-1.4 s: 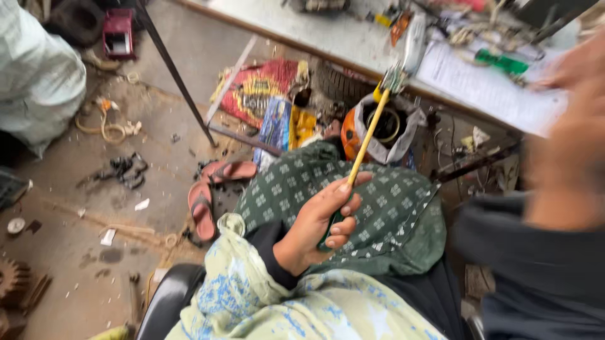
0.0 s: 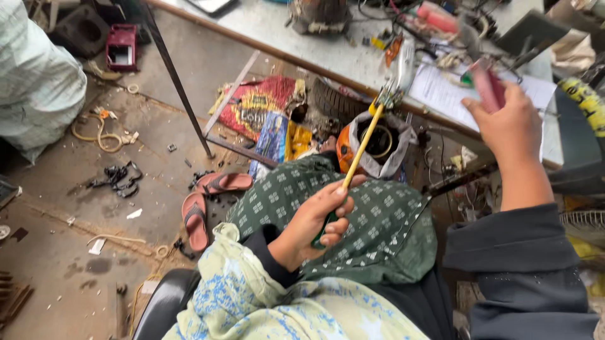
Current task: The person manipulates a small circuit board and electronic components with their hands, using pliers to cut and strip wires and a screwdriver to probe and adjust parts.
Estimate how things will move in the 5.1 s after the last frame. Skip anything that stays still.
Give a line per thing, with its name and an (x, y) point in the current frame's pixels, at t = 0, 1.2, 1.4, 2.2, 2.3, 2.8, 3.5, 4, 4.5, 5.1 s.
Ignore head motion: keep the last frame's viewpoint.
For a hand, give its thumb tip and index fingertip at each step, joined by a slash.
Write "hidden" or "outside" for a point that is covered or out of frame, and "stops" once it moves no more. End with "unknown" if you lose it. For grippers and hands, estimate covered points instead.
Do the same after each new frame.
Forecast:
long yellow screwdriver with green handle: (355, 162) (364, 148) (374, 149) (323, 233) (315, 232) (303, 215) (300, 211) (344, 190) (383, 246) (367, 230)
small circuit board with yellow transformer: (386, 98) (407, 68) (423, 74) (333, 186) (320, 188) (279, 168) (250, 160) (261, 149) (321, 201) (308, 198)
red-handled pliers: (485, 80) (472, 90) stops
left hand: (340, 188)/(361, 177) (339, 204)/(359, 187) (343, 209)/(362, 191) (291, 196)/(335, 158) (302, 192)/(333, 165) (271, 173)/(273, 148) (223, 159)/(252, 150) (253, 157)/(261, 136) (324, 216)/(330, 199) (329, 207)/(323, 203)
right hand: (465, 101)/(498, 85) (447, 69)/(437, 53) (455, 86)/(446, 72) (352, 201)/(363, 186) (339, 207)/(349, 195) (292, 236)/(307, 202) (313, 241)/(322, 261) (363, 211)/(367, 203) (428, 290)/(398, 273) (393, 259)/(390, 241)

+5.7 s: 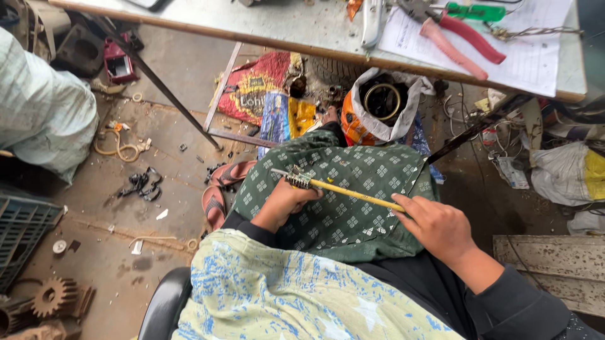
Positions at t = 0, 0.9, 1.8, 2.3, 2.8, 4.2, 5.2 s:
long yellow screwdriver with green handle: (367, 198) (373, 206) (341, 208) (338, 211) (341, 210) (320, 207) (316, 198)
small circuit board with yellow transformer: (299, 179) (304, 186) (289, 177) (293, 167) (296, 166) (260, 180) (258, 199)
left hand: (319, 195)/(313, 193) (325, 199)/(322, 199) (303, 179)/(295, 175) (308, 165)/(303, 161) (314, 167)/(307, 163) (284, 182)/(280, 175) (277, 202)/(267, 193)
right hand: (396, 215)/(396, 195) (411, 222)/(418, 213) (367, 242)/(370, 241) (358, 245)/(363, 256) (362, 255)/(361, 252) (357, 244)/(353, 239) (351, 206)/(349, 194)

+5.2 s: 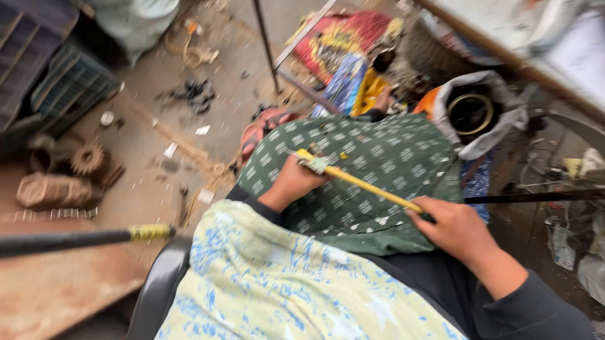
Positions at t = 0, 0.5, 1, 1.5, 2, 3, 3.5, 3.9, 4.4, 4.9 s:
long yellow screwdriver with green handle: (373, 190) (381, 191) (363, 190) (343, 191) (416, 153) (394, 192) (374, 181) (396, 172) (394, 169) (446, 129)
small circuit board with yellow transformer: (313, 162) (320, 168) (308, 149) (305, 153) (311, 149) (307, 145) (311, 151) (310, 152) (313, 153) (317, 151)
left hand: (331, 175)/(325, 160) (336, 184)/(334, 177) (330, 148)/(318, 147) (321, 146)/(311, 142) (337, 149)/(328, 146) (329, 150)/(324, 143) (333, 161)/(330, 152) (335, 164)/(330, 155) stops
right hand: (408, 217)/(411, 203) (415, 211)/(417, 198) (388, 233)/(383, 214) (361, 234)/(350, 238) (421, 212)/(413, 196) (429, 234)/(433, 207) (407, 221)/(410, 196) (423, 227)/(418, 197) (412, 214)/(412, 189) (423, 204)/(433, 174)

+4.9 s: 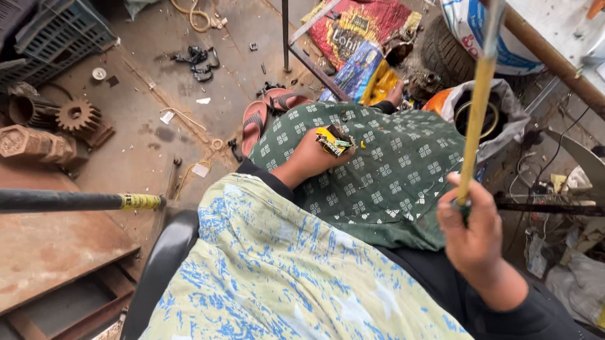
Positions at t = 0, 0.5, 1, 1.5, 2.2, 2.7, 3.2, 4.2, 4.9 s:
long yellow screwdriver with green handle: (475, 127) (378, 168) (406, 158) (443, 135) (409, 175) (438, 167) (419, 163) (408, 157) (408, 157)
small circuit board with yellow transformer: (334, 140) (335, 140) (334, 142) (330, 136) (362, 184) (381, 200) (392, 185) (389, 170) (385, 181)
left hand: (352, 156)/(348, 148) (358, 156)/(355, 145) (353, 155)/(349, 142) (350, 151)/(342, 143) (366, 192)/(369, 176) (374, 212)/(392, 190) (383, 209)/(391, 175) (383, 180)/(387, 164) (381, 168)/(382, 180)
right hand: (443, 201)/(456, 173) (404, 208)/(403, 178) (414, 205)/(421, 176) (448, 188)/(459, 164) (392, 210)/(397, 180) (391, 201)/(389, 184) (411, 187)/(409, 172) (396, 198)/(396, 175) (393, 203)/(405, 190)

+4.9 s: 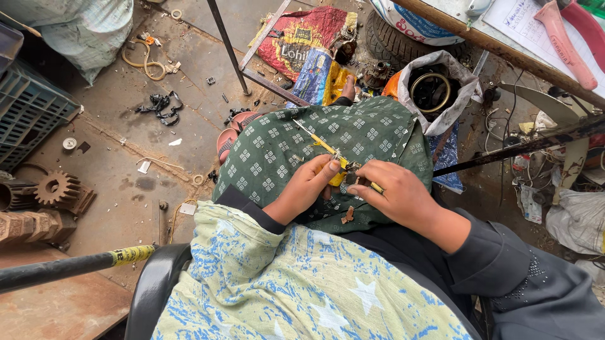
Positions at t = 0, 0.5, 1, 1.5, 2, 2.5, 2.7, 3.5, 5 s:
long yellow screwdriver with green handle: (329, 149) (329, 149) (329, 149) (329, 149) (329, 149) (329, 149) (329, 149) (360, 177) (356, 154)
small circuit board with yellow transformer: (341, 174) (342, 176) (348, 169) (351, 180) (349, 175) (347, 170) (352, 185) (331, 152) (311, 134)
left hand: (334, 162)/(341, 173) (341, 167)/(346, 176) (345, 184)/(342, 157) (343, 195)/(350, 166) (347, 191)/(352, 170) (347, 184)/(351, 171) (349, 190)/(357, 188) (332, 161)/(333, 148) (310, 147)/(305, 129)
right hand: (352, 193)/(360, 177) (356, 188)/(358, 171) (367, 170)/(366, 177) (381, 170)/(377, 155) (369, 181)/(369, 165) (373, 184)/(368, 154) (370, 188)/(363, 162) (371, 189)/(377, 163) (390, 189)/(387, 163)

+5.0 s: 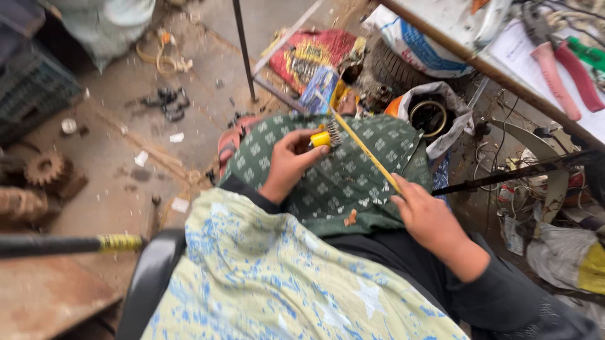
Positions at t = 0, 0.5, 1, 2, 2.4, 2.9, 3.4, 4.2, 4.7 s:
long yellow screwdriver with green handle: (372, 159) (373, 196) (433, 223) stops
small circuit board with yellow transformer: (326, 138) (315, 132) (354, 170) (368, 190) (362, 166) (359, 172) (366, 176) (364, 177) (364, 190)
left hand: (323, 150)/(321, 133) (299, 127)/(313, 129) (348, 181)/(357, 165) (353, 201)/(367, 177) (350, 180)/(360, 169) (350, 185)/(355, 161) (356, 182)/(363, 182) (358, 199)/(364, 174) (354, 198)/(368, 177)
right hand: (396, 199)/(396, 174) (399, 226)/(404, 210) (372, 180)/(371, 165) (384, 177)/(376, 182) (384, 189)/(386, 164) (385, 171)/(379, 188) (382, 184)/(388, 168) (388, 186)/(386, 171) (386, 177)/(377, 183)

